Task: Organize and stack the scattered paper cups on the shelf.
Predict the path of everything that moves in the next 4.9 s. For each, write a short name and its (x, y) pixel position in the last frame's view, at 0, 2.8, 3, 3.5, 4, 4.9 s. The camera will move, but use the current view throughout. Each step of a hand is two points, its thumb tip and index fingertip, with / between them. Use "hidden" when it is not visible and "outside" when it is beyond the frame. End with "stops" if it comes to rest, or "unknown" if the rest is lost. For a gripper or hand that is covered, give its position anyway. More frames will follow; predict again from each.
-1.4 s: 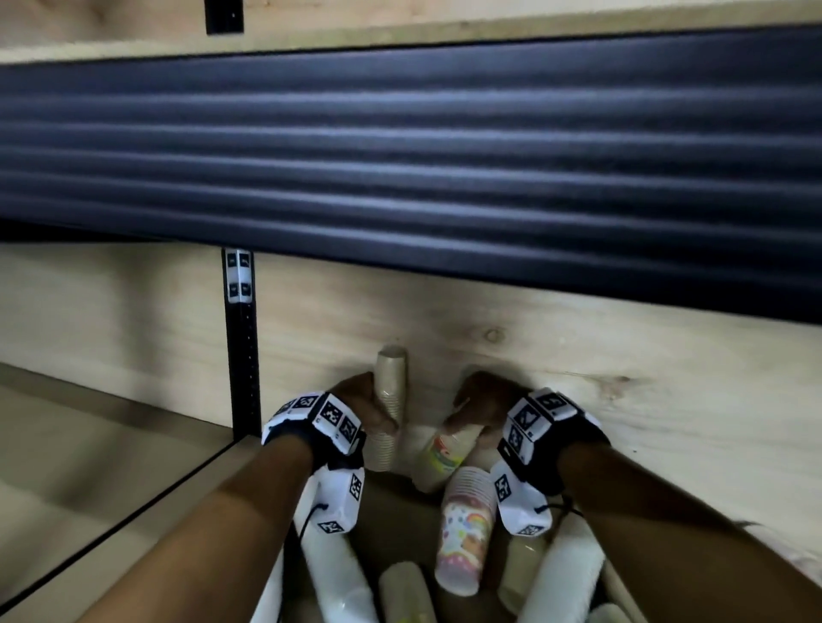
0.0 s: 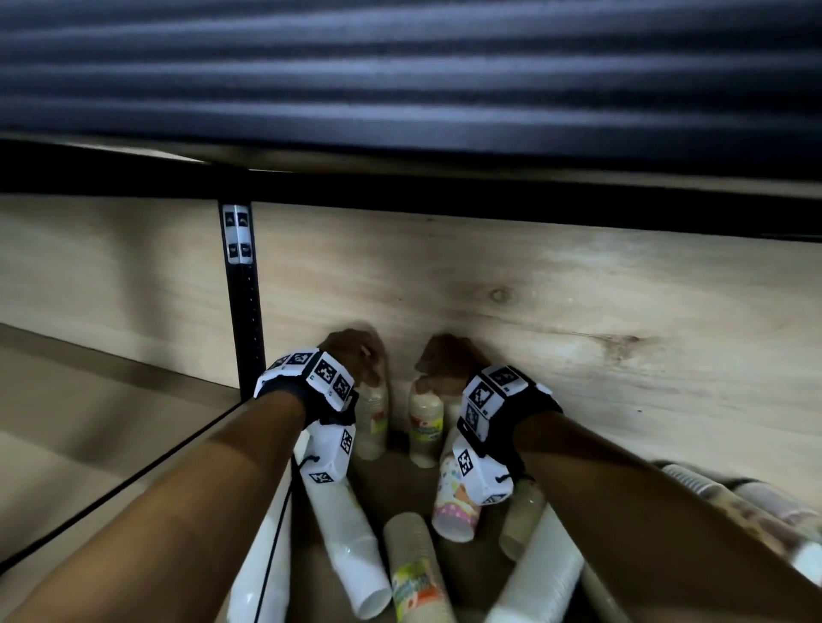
beige paper cup stack: (371, 411) (391, 391) stops
beige paper cup stack: (426, 421) (419, 395) stops
pink patterned cup stack: (456, 498) (453, 466) (441, 457) (440, 449) (450, 442) (460, 435)
beige paper cup stack: (521, 520) (518, 522) (512, 522) (500, 511) (523, 472) (515, 438)
left hand: (374, 381)/(382, 361) (428, 459)/(410, 447) (419, 441)/(414, 422) (416, 427)/(440, 390) (440, 418)/(455, 383) (456, 412)/(468, 375)
right hand: (415, 381)/(426, 364) (507, 497)/(529, 482) (499, 505)/(520, 472) (481, 499)/(502, 446) (497, 459)/(519, 465) (515, 414)/(506, 375)

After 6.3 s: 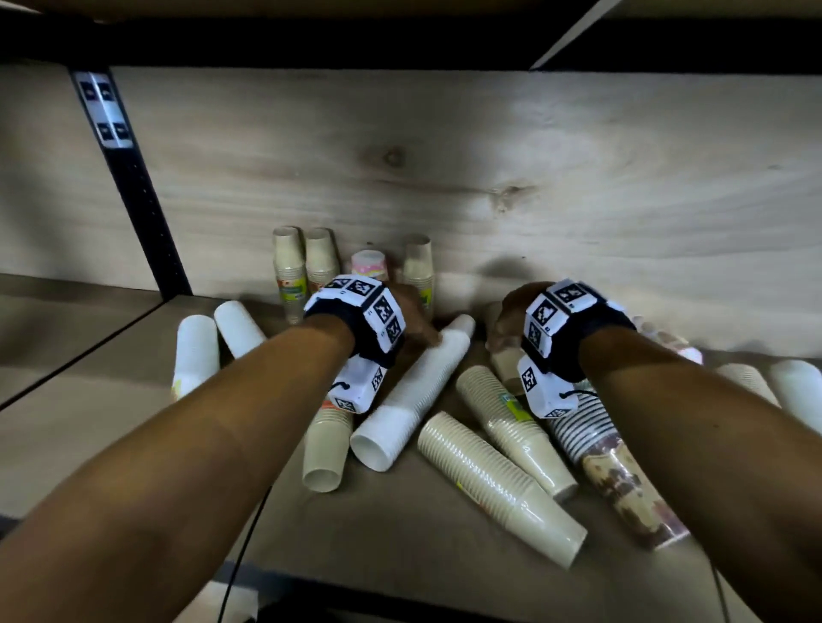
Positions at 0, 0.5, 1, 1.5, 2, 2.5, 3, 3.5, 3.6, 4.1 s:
tall white cup stack: (414, 392) (423, 388) (438, 289) (438, 280) (435, 273) (489, 249) (487, 240) stops
beige paper cup stack: (505, 353) (509, 343) (511, 314) (508, 321) (508, 312) (509, 291) stops
left hand: (449, 341)/(413, 338) (463, 364)/(432, 346) (465, 287)/(442, 263) (464, 278)/(445, 226) (465, 271)/(449, 225) (494, 250)/(479, 214) (484, 239)/(465, 200) (480, 235)/(459, 199) stops
right hand: (496, 345)/(502, 327) (497, 358)/(504, 344) (514, 294)/(529, 291) (496, 291)/(513, 267) (501, 299)/(519, 261) (503, 275)/(519, 241) (497, 273)/(516, 242) (494, 272)/(511, 249) (494, 271)/(513, 245) (500, 265)/(514, 243)

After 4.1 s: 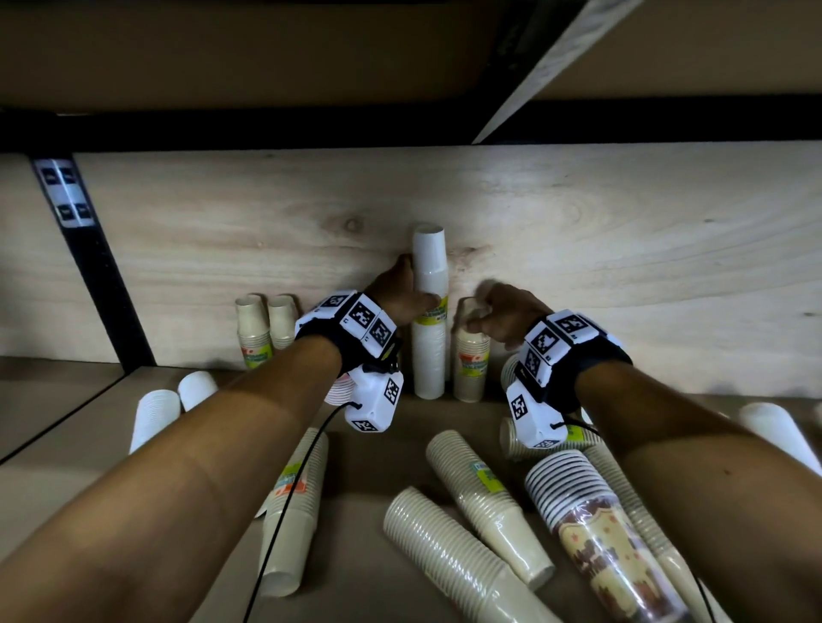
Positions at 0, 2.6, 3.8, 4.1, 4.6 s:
beige paper cup stack: (489, 507) (476, 477) (424, 363) (423, 374) (418, 384)
brown patterned cup stack: hidden (544, 387) (528, 376) stops
left hand: (440, 299)/(416, 263) (427, 473)/(456, 433) (434, 392)/(423, 343) (430, 396)/(418, 329) (436, 364)/(420, 334)
right hand: (464, 324)/(478, 301) (552, 377)/(565, 369) (524, 356)/(525, 327) (514, 352)/(515, 327) (509, 344)/(511, 330)

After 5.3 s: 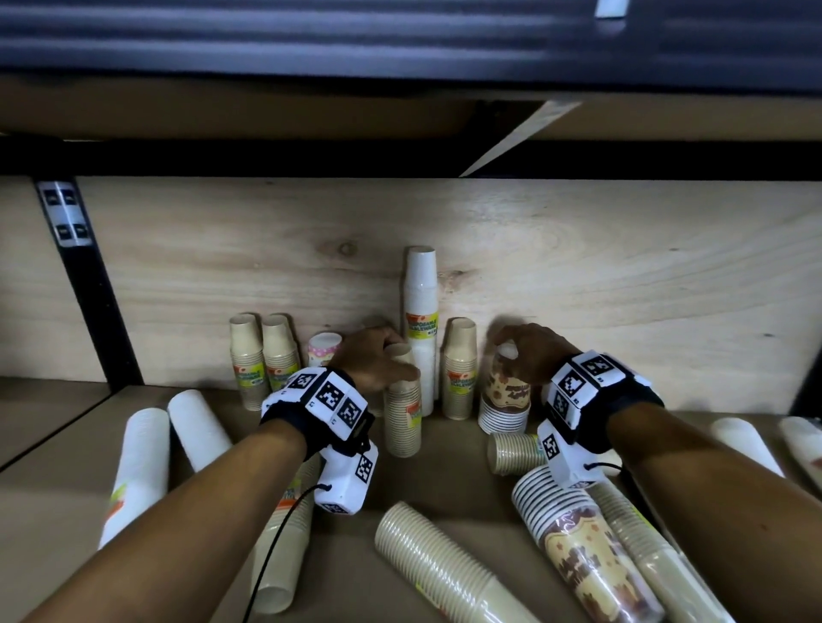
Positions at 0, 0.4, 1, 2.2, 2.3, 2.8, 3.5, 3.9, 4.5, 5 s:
beige paper cup stack: (402, 402) (416, 396) (417, 396) (416, 361) stops
brown patterned cup stack: (506, 389) (507, 382) (506, 383) (541, 374) stops
beige paper cup stack: (520, 452) (520, 452) (520, 452) (520, 452) (520, 452) (546, 453) (507, 419) (504, 419) (495, 419) (498, 399)
pink patterned cup stack: hidden hidden hidden (595, 409) (593, 409) (593, 408) (605, 407) (597, 414) (592, 409) (570, 392)
left hand: (421, 373)/(408, 350) (421, 370)/(424, 334) (420, 372)/(424, 336) (518, 423)/(510, 405) (523, 430)/(512, 410) (531, 455)/(528, 430) (502, 451)/(494, 406) (512, 448)/(502, 355) (510, 399)/(509, 356) (513, 382)/(497, 344)
right hand: (500, 355)/(494, 338) (499, 349)/(494, 337) (499, 358)/(497, 343) (591, 405)/(604, 395) (600, 415)/(608, 403) (600, 424)/(608, 410) (605, 380)/(618, 365) (587, 384)/(592, 362) (590, 384)/(590, 362) (566, 373)/(558, 338)

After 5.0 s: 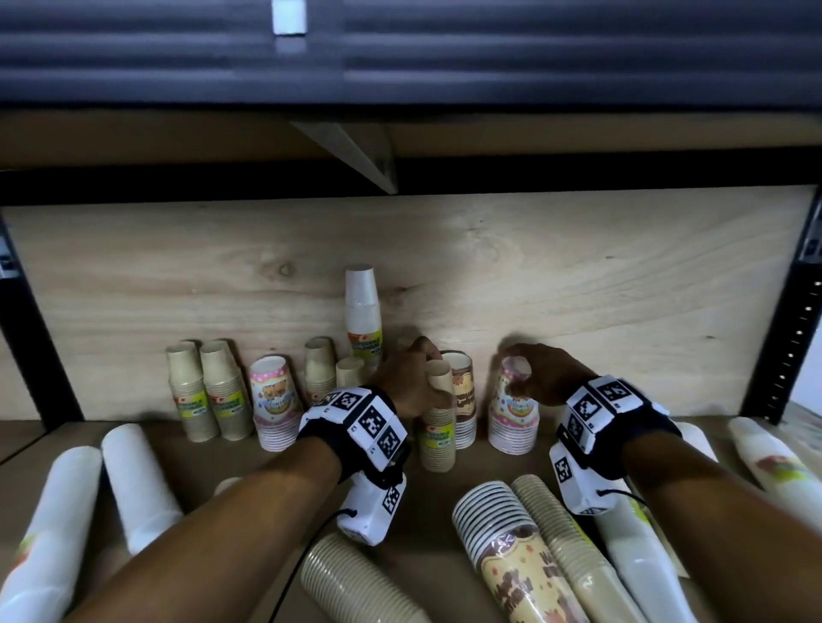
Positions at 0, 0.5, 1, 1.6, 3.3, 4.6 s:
beige paper cup stack: (437, 417) (443, 422) (448, 426) (457, 434) stops
brown patterned cup stack: (516, 559) (516, 559) (516, 559) (516, 559) (384, 470) (392, 468)
beige paper cup stack: (573, 550) (573, 550) (573, 550) (573, 550) (523, 469) (511, 448)
left hand: (454, 399)/(439, 361) (468, 400)/(447, 365) (474, 404)/(438, 356) (522, 509)/(463, 472) (400, 460)/(385, 415) (410, 456)/(413, 396)
right hand: (509, 386)/(502, 351) (513, 389)/(502, 348) (525, 395)/(528, 354) (568, 504)/(594, 506) (549, 446)/(532, 418) (517, 418)/(505, 375)

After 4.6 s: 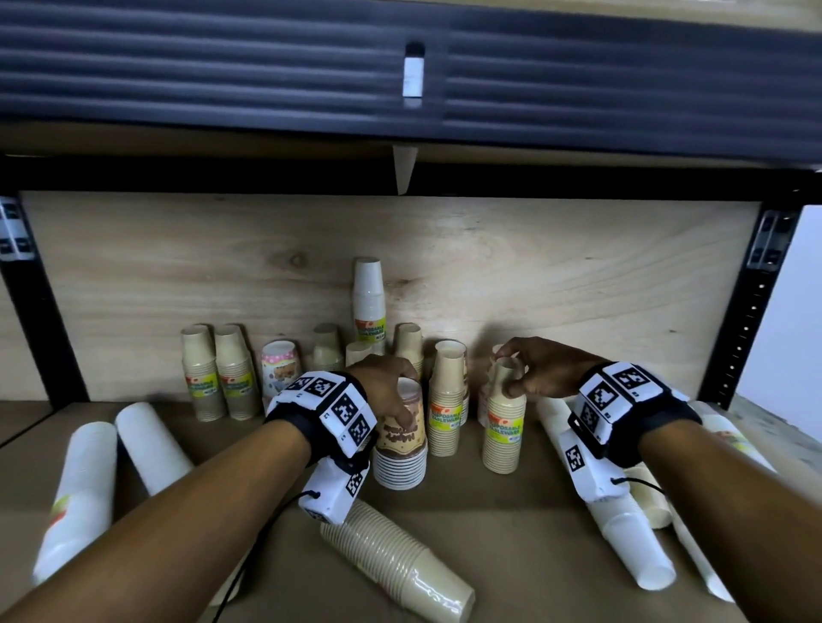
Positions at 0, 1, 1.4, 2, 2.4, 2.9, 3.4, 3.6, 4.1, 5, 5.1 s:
brown patterned cup stack: (401, 434) (402, 435) (436, 449) stops
beige paper cup stack: (505, 416) (506, 416) (528, 407) stops
tall white cup stack: (611, 507) (611, 507) (611, 507) (611, 507) (599, 484) (578, 416) (579, 359) (582, 355) (577, 348) (588, 346) (588, 347)
beige paper cup stack: (649, 496) (649, 496) (649, 496) (649, 496) (700, 476) (707, 453) (702, 384) (701, 370) (681, 372) (676, 362) (676, 362)
left hand: (415, 425)/(417, 375) (413, 419)/(417, 374) (460, 384)/(431, 342) (675, 519)/(587, 482) (665, 546)/(580, 486) (584, 426)/(537, 371) (571, 310)/(552, 298) (581, 295)/(561, 284) (580, 304)/(546, 269) (600, 320)/(590, 267) (599, 320)/(590, 268)
right hand: (508, 394)/(497, 358) (505, 393)/(497, 356) (541, 387)/(543, 353) (637, 460)/(649, 458) (622, 460)/(657, 463) (633, 433)/(660, 434) (648, 375)/(658, 355) (628, 361)/(645, 342) (617, 381)/(619, 354) (608, 370)/(622, 356) (611, 373)/(623, 356)

